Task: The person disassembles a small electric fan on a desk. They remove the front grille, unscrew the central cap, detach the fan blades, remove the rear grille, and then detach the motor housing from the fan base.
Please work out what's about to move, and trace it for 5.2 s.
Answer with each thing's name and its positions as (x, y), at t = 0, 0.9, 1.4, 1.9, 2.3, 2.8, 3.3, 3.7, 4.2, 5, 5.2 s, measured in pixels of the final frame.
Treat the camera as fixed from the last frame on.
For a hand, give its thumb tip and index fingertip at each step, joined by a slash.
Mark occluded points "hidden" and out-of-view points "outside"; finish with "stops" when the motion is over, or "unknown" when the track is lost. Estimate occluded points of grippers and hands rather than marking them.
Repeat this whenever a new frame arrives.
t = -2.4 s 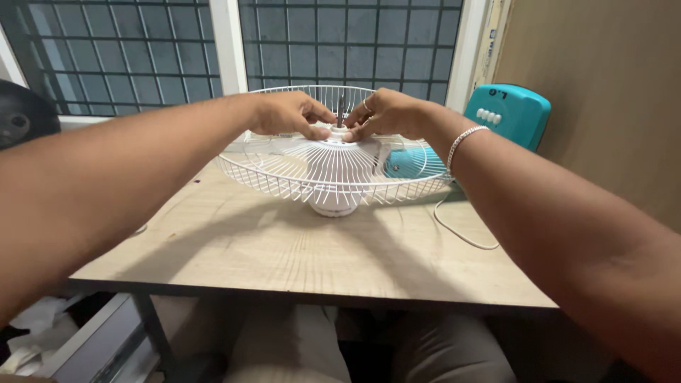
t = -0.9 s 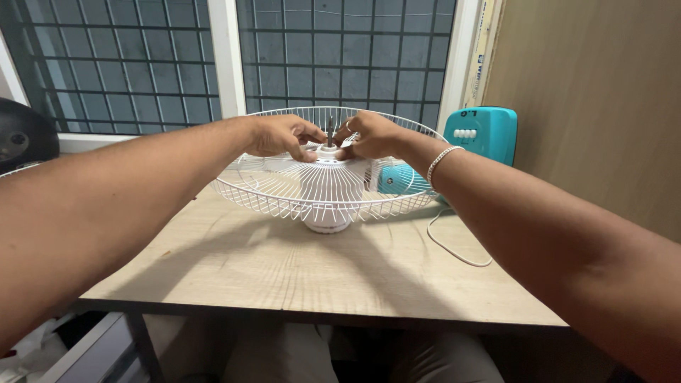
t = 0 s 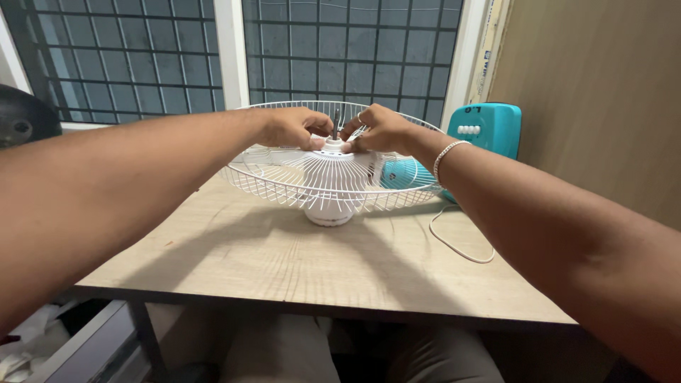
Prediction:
left hand: (320, 149)/(332, 137) (323, 149)/(326, 127) (325, 148)/(316, 141) (324, 144)/(319, 140) (324, 143)/(319, 138) (321, 143)/(316, 138) (324, 142)/(318, 139) (323, 140)/(319, 136) (321, 142)/(319, 138) (328, 156)/(314, 145) (328, 158)/(314, 145)
right hand: (346, 152)/(342, 140) (344, 150)/(335, 131) (346, 153)/(337, 136) (344, 151)/(341, 135) (349, 152)/(342, 138) (352, 153)/(342, 138) (350, 154)/(343, 137) (344, 152)/(334, 126) (349, 151)/(339, 130) (347, 152)/(345, 138) (346, 152)/(345, 137)

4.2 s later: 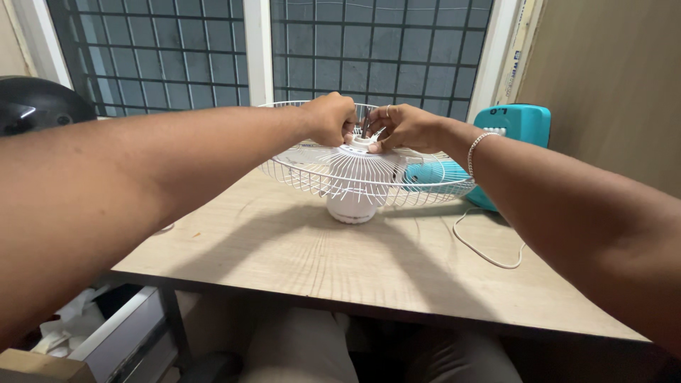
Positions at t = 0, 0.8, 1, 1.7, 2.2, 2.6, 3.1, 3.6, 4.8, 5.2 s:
left hand: (343, 141)/(342, 136) (350, 155)/(336, 144) (350, 157)/(337, 144) (352, 154)/(339, 146) (352, 156)/(345, 146) (352, 156)/(347, 149) (349, 155)/(351, 136) (348, 158)/(343, 142) (342, 150)/(342, 142) (343, 149)/(342, 144)

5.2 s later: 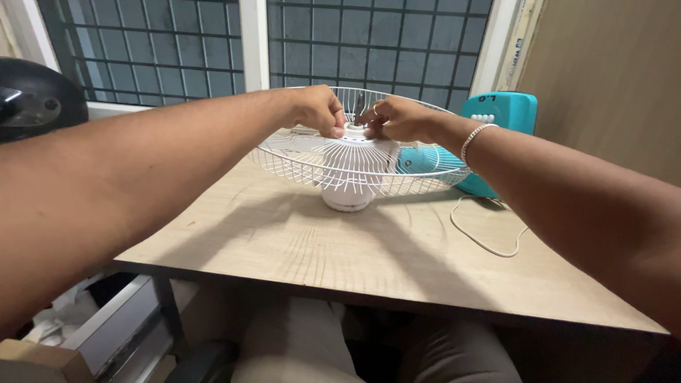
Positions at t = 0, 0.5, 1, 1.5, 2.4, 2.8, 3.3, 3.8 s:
right hand: (379, 134)/(357, 126) (370, 139)/(368, 127) (364, 140)/(368, 129) (371, 139)/(366, 129) (390, 131)/(372, 126) (390, 135)/(371, 135) (389, 134)/(369, 128) (389, 134)/(370, 129)

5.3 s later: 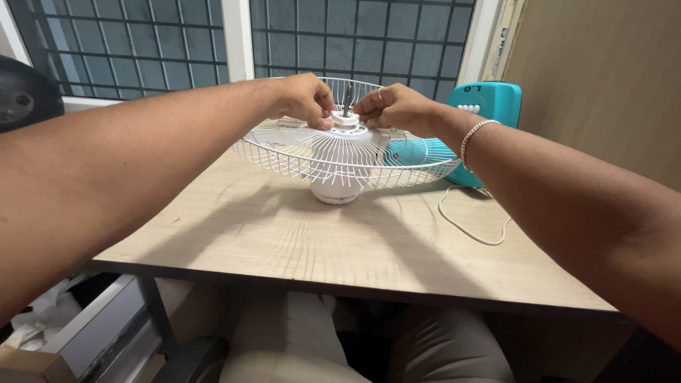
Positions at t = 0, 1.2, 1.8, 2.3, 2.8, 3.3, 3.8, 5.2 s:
white plastic ring nut: (345, 119) (343, 119) (341, 118) (342, 117) (342, 117) (343, 116) (341, 118) (343, 94)
left hand: (326, 131)/(330, 117) (327, 131)/(318, 118) (328, 130)/(327, 118) (328, 130)/(327, 119) (327, 131)/(327, 119) (326, 130)/(330, 113) (323, 132)/(327, 115) (333, 106)/(331, 88)
right hand: (376, 124)/(355, 110) (378, 126)/(357, 115) (360, 121)/(354, 113) (357, 125)/(354, 112) (357, 129)/(351, 108) (354, 130)/(349, 107) (352, 132)/(347, 109) (351, 102)/(344, 87)

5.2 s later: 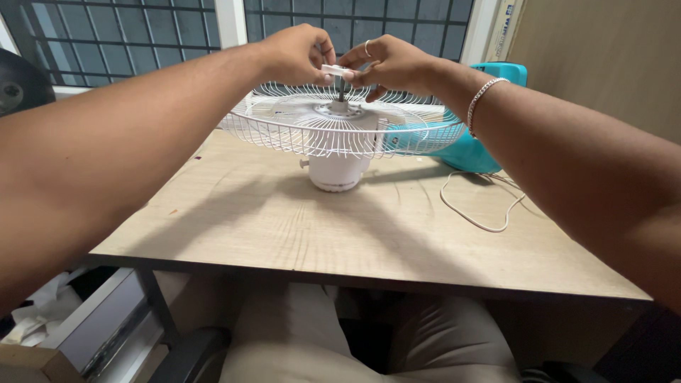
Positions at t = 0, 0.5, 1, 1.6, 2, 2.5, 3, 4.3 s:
white plastic ring nut: (338, 71) (338, 64) (334, 45) outside (121, 29) (130, 181) (129, 213) (136, 203)
left hand: (329, 84)/(326, 66) (332, 78)/(330, 55) (329, 57)/(328, 38) outside (97, 27)/(121, 44) (119, 184)/(109, 161) (130, 214)/(105, 216) (130, 205)/(131, 190)
right hand: (347, 80)/(340, 64) (344, 77)/(338, 56) (341, 58)/(337, 42) outside (157, 17)/(152, 4) (165, 205)/(148, 164) (198, 226)/(185, 202) (208, 217)/(189, 207)

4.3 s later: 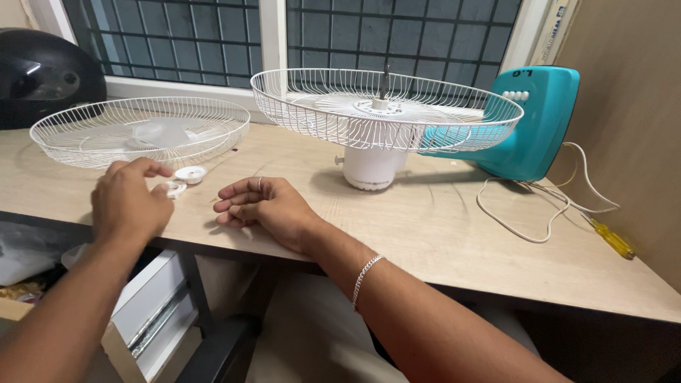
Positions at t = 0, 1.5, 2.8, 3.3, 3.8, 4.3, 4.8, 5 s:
white plastic ring nut: (172, 189) hidden hidden hidden hidden (157, 187) stops
white wire rear fan grille: (380, 110) (380, 110) (379, 68) (366, 35) (291, 38) (225, 50) (213, 91) (209, 100)
left hand: (167, 191)/(168, 176) (185, 37)/(208, 78) (262, 17)/(282, 38) outside/(243, 22) (83, 18)/(146, 51) (46, 56)/(81, 73) (81, 93)/(80, 120) (85, 105)/(87, 120)
right hand: (240, 207)/(222, 196) (559, 94)/(527, 123) (498, 89)/(494, 90) (493, 71)/(485, 71) (413, 62)/(415, 64) (345, 51)/(366, 71) (301, 104)/(308, 107) (296, 93)/(322, 98)

